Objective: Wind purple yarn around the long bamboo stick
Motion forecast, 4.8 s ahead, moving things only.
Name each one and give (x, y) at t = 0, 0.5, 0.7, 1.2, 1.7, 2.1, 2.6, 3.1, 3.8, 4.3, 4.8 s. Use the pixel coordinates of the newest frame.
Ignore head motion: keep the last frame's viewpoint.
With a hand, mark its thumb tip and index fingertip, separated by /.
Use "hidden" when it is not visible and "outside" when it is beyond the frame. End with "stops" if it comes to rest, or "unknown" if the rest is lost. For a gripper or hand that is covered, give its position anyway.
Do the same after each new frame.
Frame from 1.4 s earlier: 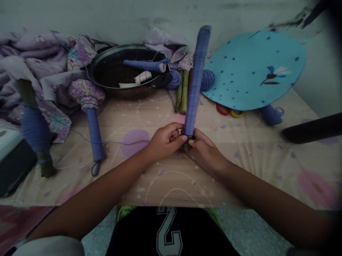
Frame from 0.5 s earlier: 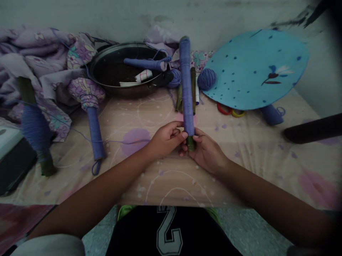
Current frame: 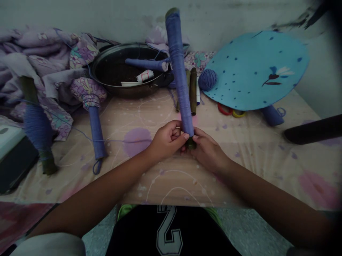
long bamboo stick wrapped in purple yarn: (181, 78) (188, 82) (191, 73) (194, 85) (182, 81) (173, 84) (156, 85) (162, 77) (166, 87) (173, 78) (172, 90)
left hand: (192, 136)/(186, 129) (189, 135)/(187, 125) (188, 134)/(186, 124) (188, 135)/(186, 126) (190, 135)/(187, 127) (188, 130)/(183, 123) (188, 132)/(182, 129) (189, 131)/(186, 127) (188, 132)/(187, 127) (189, 132)/(185, 129) (189, 131)/(183, 129)

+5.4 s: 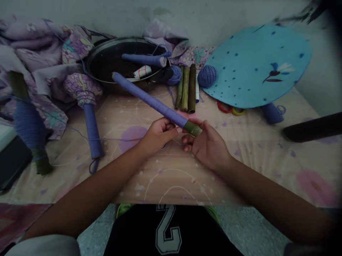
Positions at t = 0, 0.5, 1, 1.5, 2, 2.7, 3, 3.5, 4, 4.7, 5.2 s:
long bamboo stick wrapped in purple yarn: (157, 104) (162, 99) (169, 96) (163, 99) (161, 98) (164, 98) (166, 98) (164, 99) (163, 99) (164, 96) (159, 98)
right hand: (201, 123)/(191, 122) (191, 133)/(188, 131) (186, 135)/(185, 135) (188, 131)/(182, 133) (188, 130)/(184, 136) (188, 132)/(185, 138) (191, 130)/(185, 132) (186, 132)/(184, 135) (189, 128)/(186, 133) (188, 128)/(183, 139) (189, 128)/(186, 136)

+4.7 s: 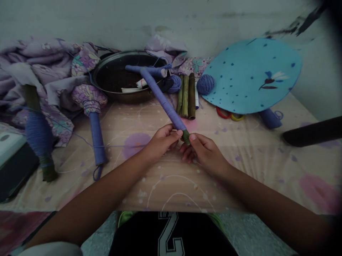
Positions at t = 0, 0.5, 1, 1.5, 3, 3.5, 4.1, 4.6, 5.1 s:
long bamboo stick wrapped in purple yarn: (165, 105) (161, 107) (162, 108) (165, 108) (167, 107) (159, 106) (161, 109) (157, 114) (164, 108)
right hand: (189, 135)/(184, 145) (190, 135)/(187, 142) (185, 142)/(188, 134) (189, 137)/(185, 144) (192, 135)/(187, 145) (189, 139)/(188, 142) (186, 142)/(189, 136) (189, 138)/(190, 136) (188, 141)/(199, 137)

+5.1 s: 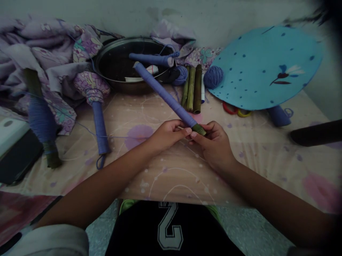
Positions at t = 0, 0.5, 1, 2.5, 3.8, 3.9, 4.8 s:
long bamboo stick wrapped in purple yarn: (169, 100) (165, 100) (168, 98) (172, 97) (173, 96) (170, 97) (162, 92)
right hand: (193, 134)/(204, 131) (196, 127)/(191, 137) (189, 135)/(191, 137) (191, 132)/(190, 135) (197, 128)/(194, 134) (198, 128)/(192, 135) (192, 132)/(193, 128)

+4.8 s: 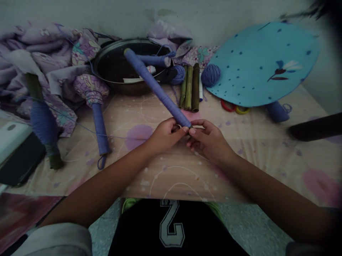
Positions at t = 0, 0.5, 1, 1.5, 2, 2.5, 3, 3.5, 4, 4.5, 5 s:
long bamboo stick wrapped in purple yarn: (159, 92) (176, 97) (174, 93) (173, 93) (169, 95) (178, 90) (179, 90) (181, 93) (182, 94) (182, 95) (178, 90)
right hand: (189, 130)/(190, 127) (189, 130)/(191, 134) (189, 131)/(188, 132) (193, 126)/(185, 133) (192, 127)/(187, 133) (185, 136)/(188, 130) (188, 132)/(186, 129) (190, 128)/(192, 130) (188, 132)/(186, 131) (189, 132)/(186, 130) (187, 134)/(191, 129)

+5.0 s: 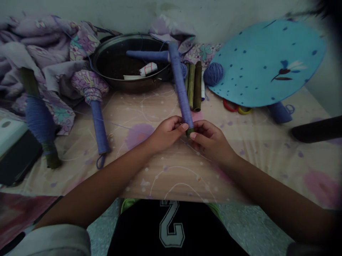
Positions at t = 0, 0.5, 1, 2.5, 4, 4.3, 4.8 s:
long bamboo stick wrapped in purple yarn: (181, 89) (176, 93) (179, 96) (179, 91) (230, 64) (196, 84) (216, 115)
left hand: (189, 125)/(188, 126) (194, 132)/(189, 127) (194, 133)/(191, 129) (189, 128)/(188, 125) (190, 133)/(191, 124) (189, 130)/(188, 128) (189, 138)/(190, 139)
right hand: (190, 134)/(193, 129) (192, 133)/(191, 130) (193, 129)/(194, 130) (192, 136)/(189, 128) (190, 137)/(185, 127) (193, 134)/(189, 128) (201, 129)/(203, 110)

